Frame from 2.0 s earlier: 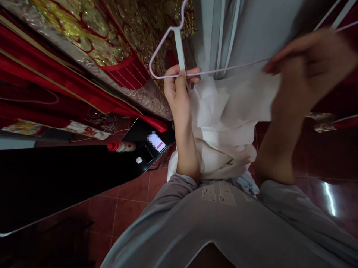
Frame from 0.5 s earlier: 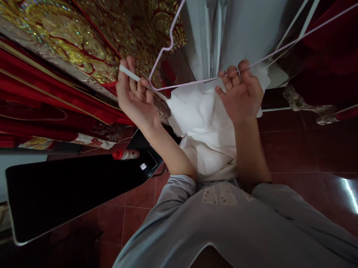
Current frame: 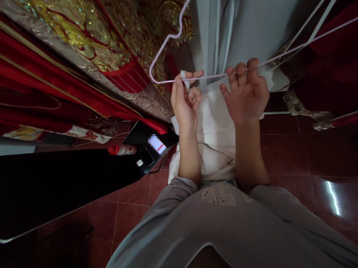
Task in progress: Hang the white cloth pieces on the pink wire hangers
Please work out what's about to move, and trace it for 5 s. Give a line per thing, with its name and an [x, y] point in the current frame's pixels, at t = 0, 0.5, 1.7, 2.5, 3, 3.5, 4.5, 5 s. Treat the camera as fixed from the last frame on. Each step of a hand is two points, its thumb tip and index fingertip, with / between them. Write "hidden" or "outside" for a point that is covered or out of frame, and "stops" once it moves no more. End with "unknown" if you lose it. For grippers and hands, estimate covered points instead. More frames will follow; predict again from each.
white dress with straps: [215, 128] [218, 126] [221, 124] [216, 126] [215, 127] [216, 126] [221, 122] [224, 121]
left hand: [176, 77]/[192, 78] [176, 76]/[190, 81] [177, 75]/[188, 81] [169, 88]/[166, 76] [191, 80]/[169, 56] [168, 46]/[162, 61] [165, 70]/[167, 69] [167, 71]/[168, 72]
right hand: [254, 73]/[245, 65] [289, 66]/[295, 52] [324, 55]/[309, 48] [279, 51]/[266, 64] [271, 55]/[262, 66] [278, 53]/[264, 64] unknown

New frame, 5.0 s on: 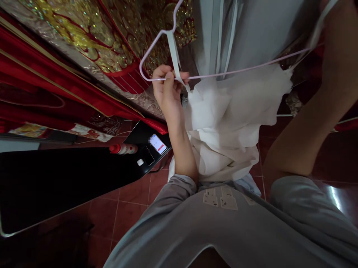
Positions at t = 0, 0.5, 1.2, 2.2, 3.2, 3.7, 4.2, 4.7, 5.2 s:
pink wire hanger: [232, 72] [234, 72] [237, 76] [242, 77] [232, 74] stops
white dress with straps: [225, 123] [222, 125] [215, 129] [212, 128] [219, 127] [221, 128] [221, 128] [221, 126] [215, 129]
left hand: [169, 72]/[170, 73] [174, 76]/[175, 77] [182, 82]/[182, 77] [134, 79]/[143, 70] [177, 75]/[187, 82] [179, 76]/[186, 83] [176, 75]/[185, 82] [179, 76]/[185, 82] [183, 77]/[190, 81]

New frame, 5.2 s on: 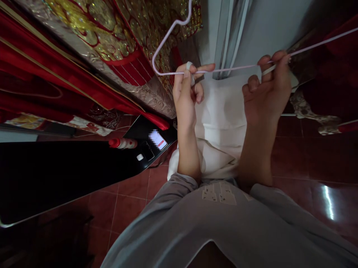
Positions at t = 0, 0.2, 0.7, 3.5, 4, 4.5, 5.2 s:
white dress with straps: [219, 125] [214, 126] [216, 125] [227, 125] [228, 124] [224, 125] [220, 124]
left hand: [188, 69]/[195, 73] [171, 78]/[173, 66] [181, 68]/[164, 39] [175, 71]/[183, 73] [176, 71]/[185, 75] [183, 76]/[190, 78] [127, 63]/[136, 49]

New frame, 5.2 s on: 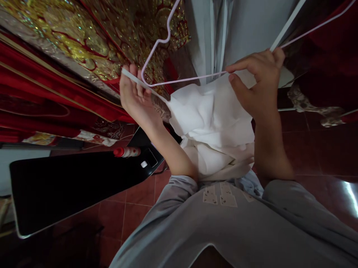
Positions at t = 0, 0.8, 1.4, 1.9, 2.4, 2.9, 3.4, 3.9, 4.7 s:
pink wire hanger: [225, 72] [217, 73] [219, 73] [221, 73] [219, 74] [224, 72] [229, 73] [231, 73] [233, 71]
left hand: [122, 81]/[128, 69] [166, 77]/[178, 81] [168, 79]/[177, 82] [169, 80]/[178, 82] [171, 80]/[179, 82] [174, 80]/[184, 83] [144, 93]/[143, 87] [180, 63]/[168, 46] [160, 79]/[165, 82]
right hand: [230, 79]/[227, 75] [304, 29]/[307, 29] [302, 45]/[292, 42] unknown

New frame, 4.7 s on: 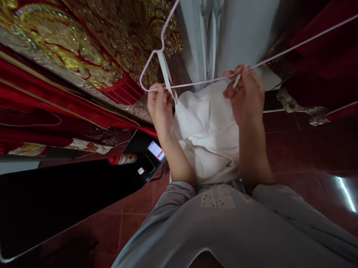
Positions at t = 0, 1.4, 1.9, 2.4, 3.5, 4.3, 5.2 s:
pink wire hanger: [224, 78] [218, 78] [219, 78] [218, 79] [220, 80] [217, 77] [214, 80]
white dress with straps: [208, 132] [211, 126] [213, 128] [214, 128] [206, 130] [213, 129] [214, 129]
left hand: [155, 86]/[160, 89] [156, 84]/[160, 86] [161, 84]/[162, 87] [167, 88]/[167, 90] [111, 86]/[112, 73] [164, 89]/[174, 88] [164, 90]/[173, 89]

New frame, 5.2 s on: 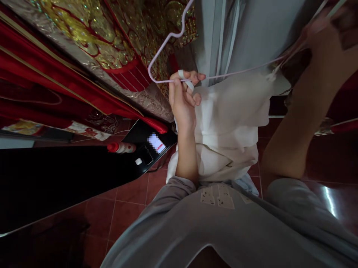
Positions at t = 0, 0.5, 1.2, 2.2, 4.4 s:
pink wire hanger: [235, 73] [238, 72] [248, 70] [248, 74] [235, 72]
white dress with straps: [225, 127] [224, 125] [218, 129] [216, 130] [224, 126]
left hand: [178, 78]/[189, 78] [178, 78]/[189, 78] [182, 84]/[187, 76] [187, 44]/[181, 48] [177, 71]/[179, 73]
right hand: [317, 25]/[326, 9] outside [277, 62]/[258, 69] [272, 65]/[252, 74] unknown

